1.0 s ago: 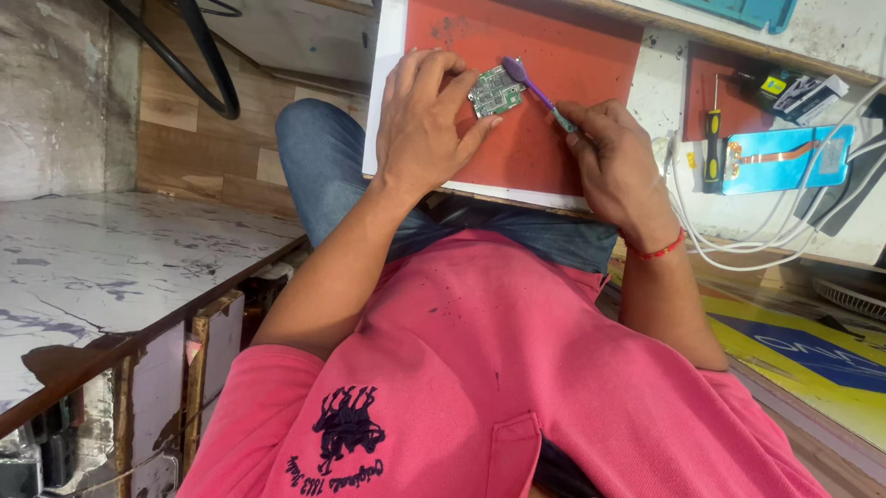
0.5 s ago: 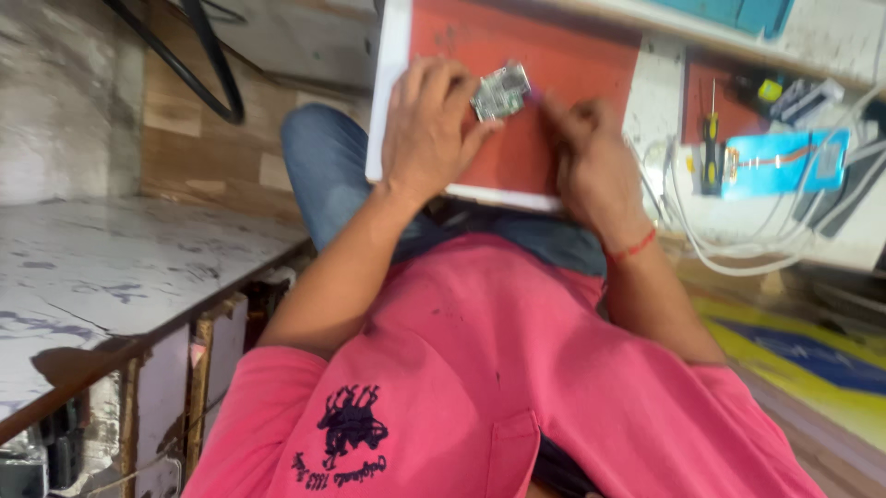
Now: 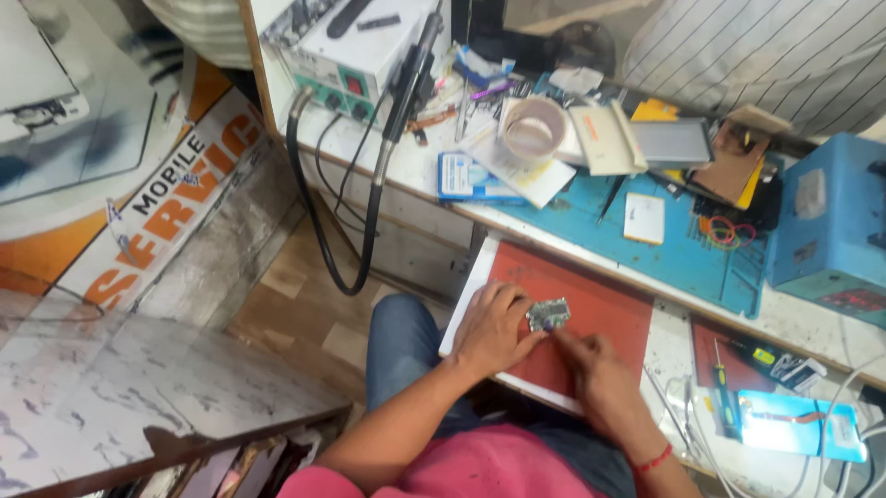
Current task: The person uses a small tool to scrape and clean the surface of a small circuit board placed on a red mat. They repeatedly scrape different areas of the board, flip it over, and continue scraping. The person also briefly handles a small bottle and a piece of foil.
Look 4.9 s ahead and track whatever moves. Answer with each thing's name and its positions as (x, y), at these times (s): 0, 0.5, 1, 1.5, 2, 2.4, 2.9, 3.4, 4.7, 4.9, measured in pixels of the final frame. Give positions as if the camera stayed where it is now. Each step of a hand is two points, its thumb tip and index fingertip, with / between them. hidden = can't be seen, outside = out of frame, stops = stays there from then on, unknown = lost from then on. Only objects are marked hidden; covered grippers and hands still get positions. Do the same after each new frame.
purple toothbrush: (556, 331) (551, 341) (553, 339) (562, 333) (563, 312) (562, 312) (566, 310) (550, 319) (550, 321) (564, 331)
right hand: (581, 356)/(562, 325) (583, 365)/(566, 330) (585, 368)/(565, 332) (580, 358)/(563, 325) (582, 364)/(562, 326) (578, 349)/(559, 317) (582, 355)/(566, 321) (562, 353)/(552, 324) (575, 354)/(561, 320) (585, 361)/(569, 327)

